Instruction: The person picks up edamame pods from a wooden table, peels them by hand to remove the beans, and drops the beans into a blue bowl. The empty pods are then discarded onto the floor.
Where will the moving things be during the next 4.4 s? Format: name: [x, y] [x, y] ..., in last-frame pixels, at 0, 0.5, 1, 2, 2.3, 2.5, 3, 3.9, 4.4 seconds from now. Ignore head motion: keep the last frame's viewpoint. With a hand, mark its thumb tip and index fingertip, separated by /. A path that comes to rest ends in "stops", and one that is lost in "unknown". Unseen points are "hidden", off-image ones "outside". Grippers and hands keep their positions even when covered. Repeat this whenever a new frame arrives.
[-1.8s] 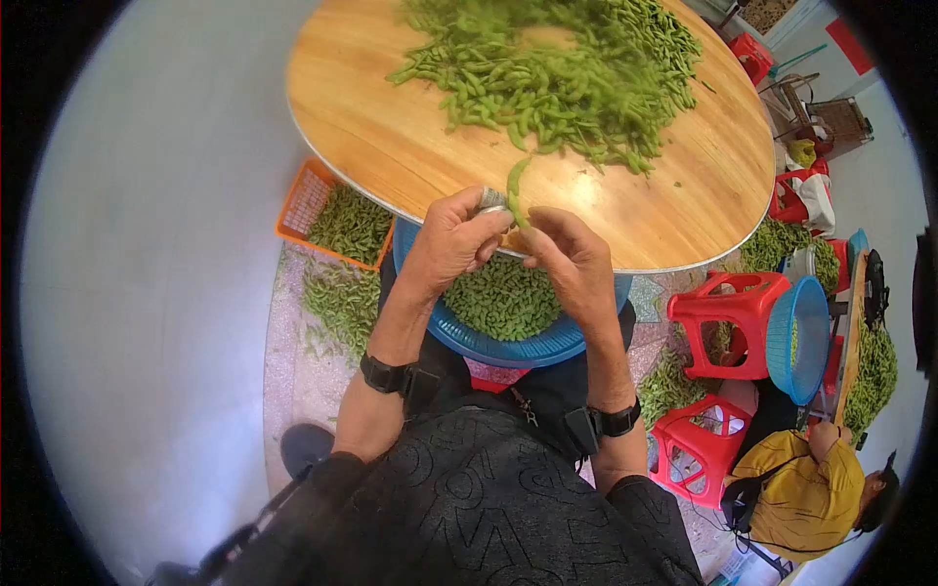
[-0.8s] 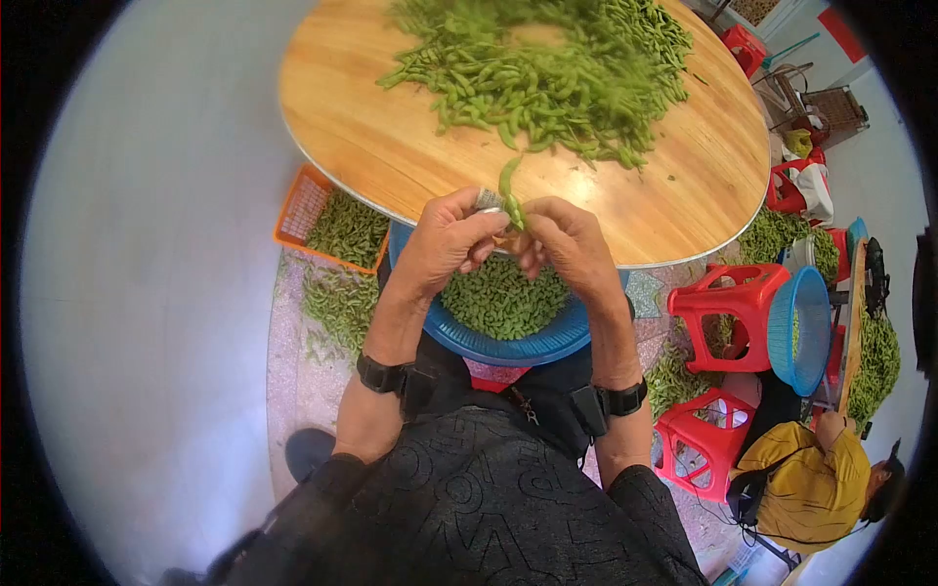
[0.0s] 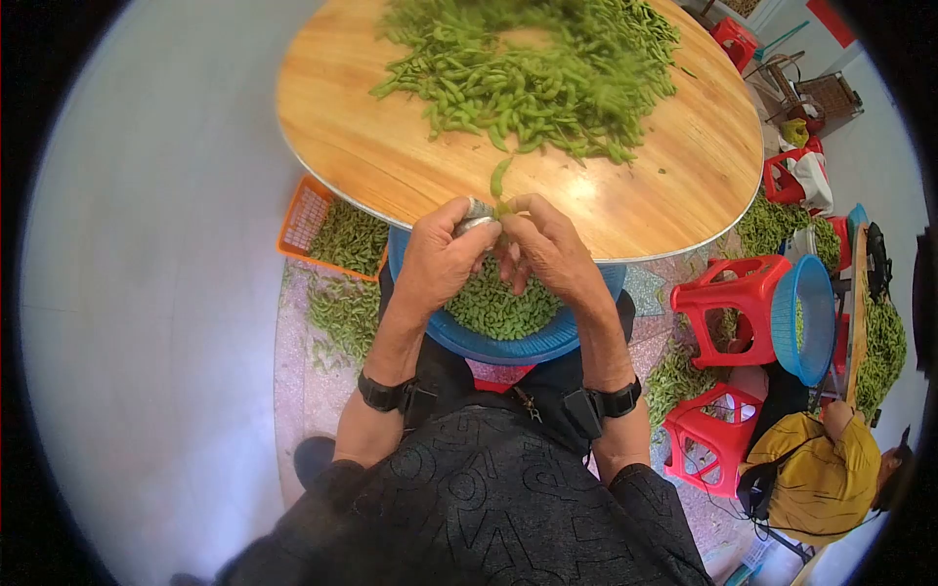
green edamame pod: [501, 211] [503, 223] [480, 231] hidden hidden hidden hidden hidden hidden
green edamame pod: [498, 176] [498, 176] [498, 176] [495, 178] [514, 180] [507, 198] [503, 212] [511, 220] [511, 221]
left hand: [498, 227]/[496, 234] [498, 239]/[495, 245] [466, 235]/[470, 238] [313, 298]/[310, 303] [330, 263]/[336, 254] [444, 237]/[455, 232] [490, 226]/[496, 231] [496, 238]/[501, 240] [497, 239]/[507, 240]
right hand: [506, 216]/[498, 222] [511, 232]/[505, 240] [506, 249]/[489, 247] [506, 179]/[498, 166] [517, 195]/[521, 184] [506, 219]/[511, 213] [516, 235]/[521, 221] [528, 244]/[534, 228] [529, 246]/[533, 231]

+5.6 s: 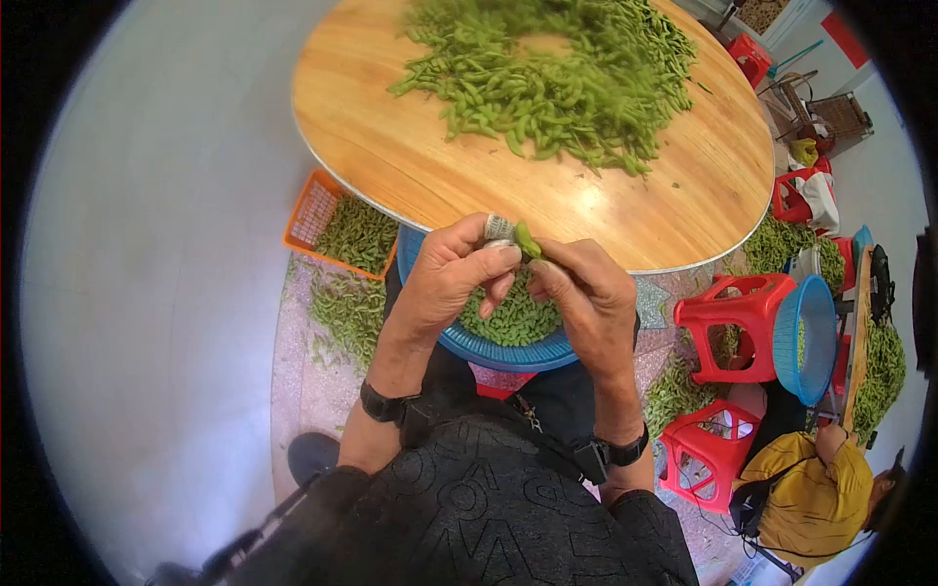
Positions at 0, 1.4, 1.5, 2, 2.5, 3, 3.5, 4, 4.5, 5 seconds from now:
green edamame pod: [526, 240] [515, 259] [516, 259] [518, 251] [513, 254] [513, 244] [506, 250] [506, 258] [503, 264] [487, 258]
left hand: [511, 248]/[519, 248] [501, 260]/[502, 264] [499, 262]/[503, 264] [504, 258]/[506, 261] [503, 266]/[498, 274] [507, 263]/[499, 275] [497, 257]/[501, 261] [489, 260]/[493, 261] [480, 264]/[484, 264] [469, 261]/[475, 260]
right hand: [537, 273]/[535, 247] [535, 266]/[511, 271] [534, 266]/[510, 274] [533, 262]/[525, 266] [520, 260]/[512, 249] [523, 250]/[515, 256] [517, 265]/[505, 272] [519, 265]/[515, 275] [518, 276]/[515, 284] [518, 276]/[503, 281]

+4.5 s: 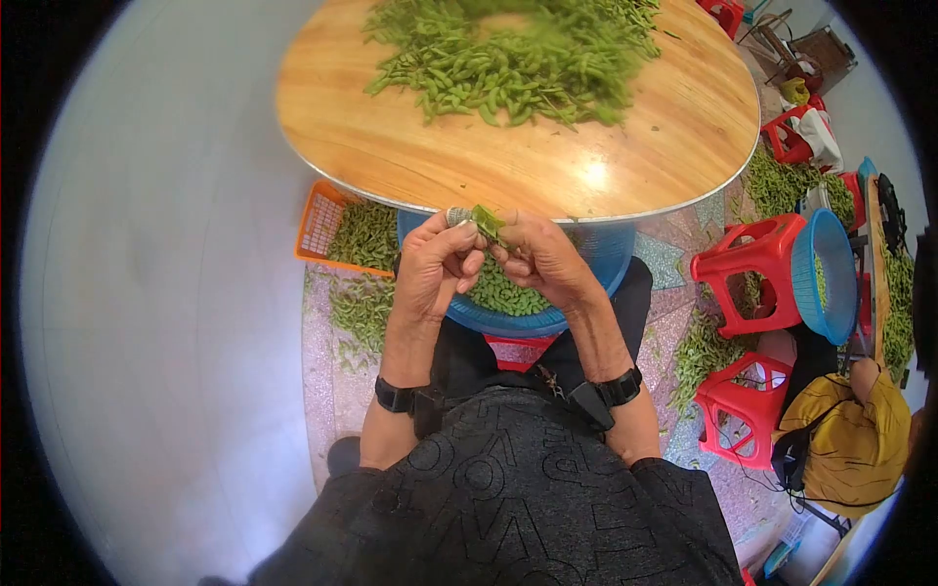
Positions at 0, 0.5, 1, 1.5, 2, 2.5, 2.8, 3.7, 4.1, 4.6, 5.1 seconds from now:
green edamame pod: hidden hidden hidden hidden [481, 131] [488, 180] [494, 187] [498, 202] [502, 205] [499, 205] [494, 209]
left hand: [465, 225]/[469, 225] [452, 223]/[459, 222] [327, 289]/[332, 290] [336, 281]/[336, 291] [387, 216]/[398, 210] [475, 191]/[486, 194] [483, 195]/[490, 201] [485, 207]/[489, 216] [486, 209]/[494, 214] [485, 208]/[491, 214] [487, 216]/[487, 226]
right hand: [504, 231]/[502, 240] [504, 232]/[491, 240] [525, 259]/[518, 242] [486, 101]/[500, 106] [488, 141]/[492, 141] [502, 199]/[501, 184] [501, 209]/[505, 190] [516, 208]/[505, 205] [524, 203]/[508, 210] [517, 206]/[510, 206] [503, 203]/[495, 204]

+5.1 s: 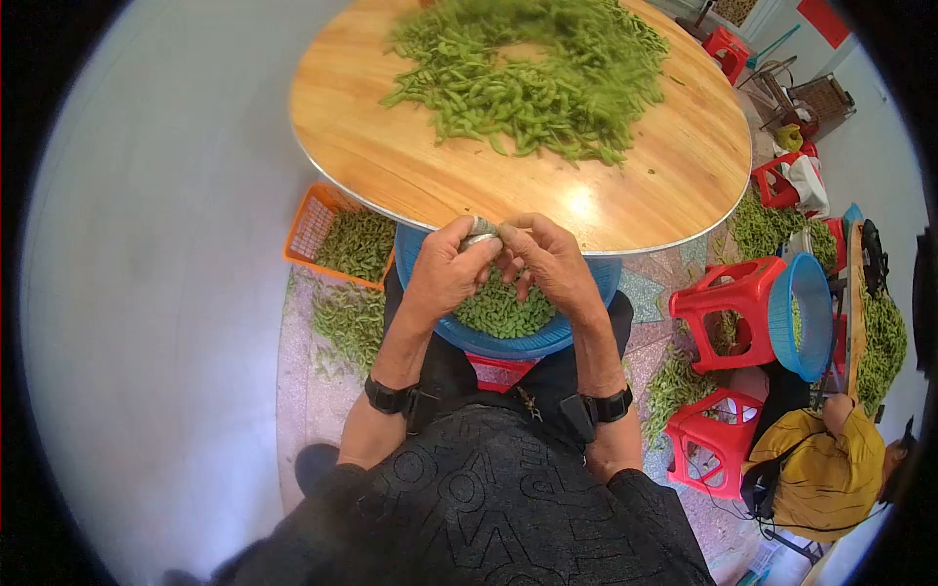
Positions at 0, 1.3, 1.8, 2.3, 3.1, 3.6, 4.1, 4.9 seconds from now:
green edamame pod: hidden hidden hidden hidden hidden hidden [465, 158] [489, 222]
left hand: [493, 240]/[492, 250] [492, 248]/[497, 246] [490, 254]/[493, 253] [476, 251]/[481, 246] [326, 306]/[323, 314] [327, 284]/[328, 286] [391, 224]/[399, 221] [473, 226]/[483, 230]
right hand: [510, 230]/[499, 230] [511, 245]/[506, 248] [512, 255]/[499, 253] [504, 252]/[485, 243] [498, 130]/[497, 124] [474, 135]/[478, 129] [471, 162]/[472, 175] [510, 239]/[501, 224]

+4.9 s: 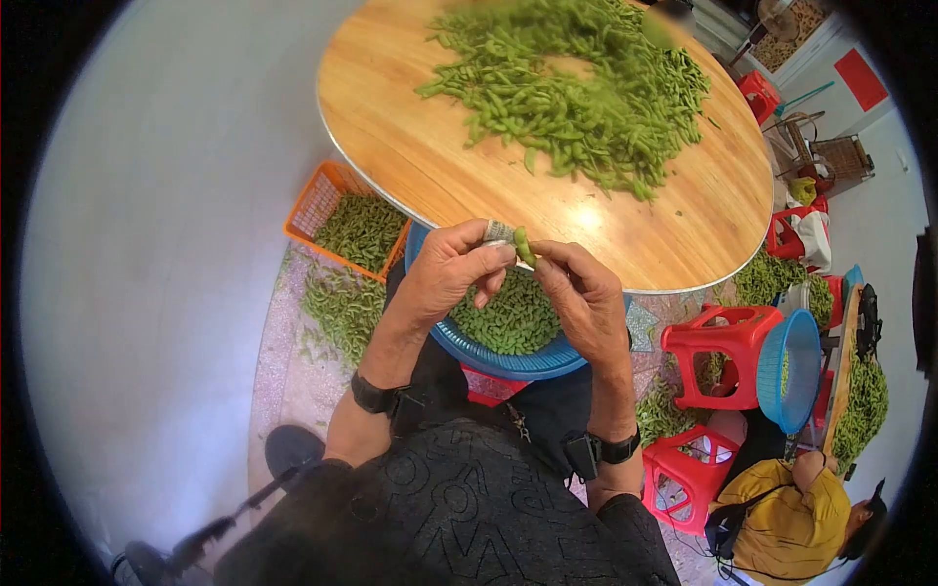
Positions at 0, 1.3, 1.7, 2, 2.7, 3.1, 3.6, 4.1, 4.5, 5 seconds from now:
green edamame pod: [523, 246] [527, 255] [525, 272] [528, 273] [522, 268] [528, 272] [526, 283] [515, 288] [514, 300] [511, 294]
left hand: [507, 249]/[515, 254] [516, 261]/[518, 272] [510, 272]/[509, 282] [512, 269]/[520, 276] [512, 274]/[507, 285] [519, 281]/[515, 291] [514, 291]/[504, 299] [505, 295]/[492, 304] [510, 303]/[502, 315] [507, 300]/[500, 312]
right hand: [541, 268]/[534, 250] [538, 266]/[514, 262] [539, 280]/[525, 278] [546, 279]/[527, 278] [530, 277]/[515, 279] [522, 283]/[511, 289] [527, 307]/[535, 279] [515, 304]/[513, 289] [528, 295]/[513, 302] [520, 291]/[509, 304]

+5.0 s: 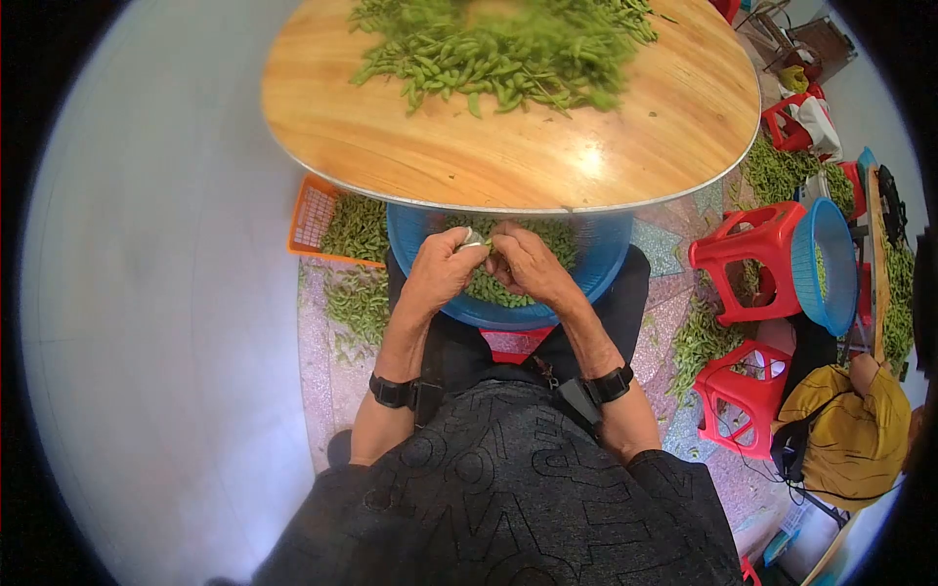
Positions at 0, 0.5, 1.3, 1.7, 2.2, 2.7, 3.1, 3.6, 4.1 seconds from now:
green edamame pod: hidden hidden hidden hidden [475, 127] [460, 160] [454, 168] [456, 172] [461, 175]
left hand: [484, 250]/[481, 264] [474, 247]/[473, 263] [320, 276]/[320, 281] [331, 231]/[336, 225] [448, 156]/[461, 159] [446, 172]/[461, 180] [441, 179]/[458, 189] [440, 179]/[456, 191] [445, 186]/[458, 198]
right hand: [497, 238]/[491, 254] [494, 251]/[487, 259] [556, 141]/[550, 141] [514, 49]/[531, 56] [483, 150]/[496, 142] [483, 182]/[480, 160] [484, 190]/[476, 170] [485, 198]/[479, 176] [484, 201]/[483, 179]

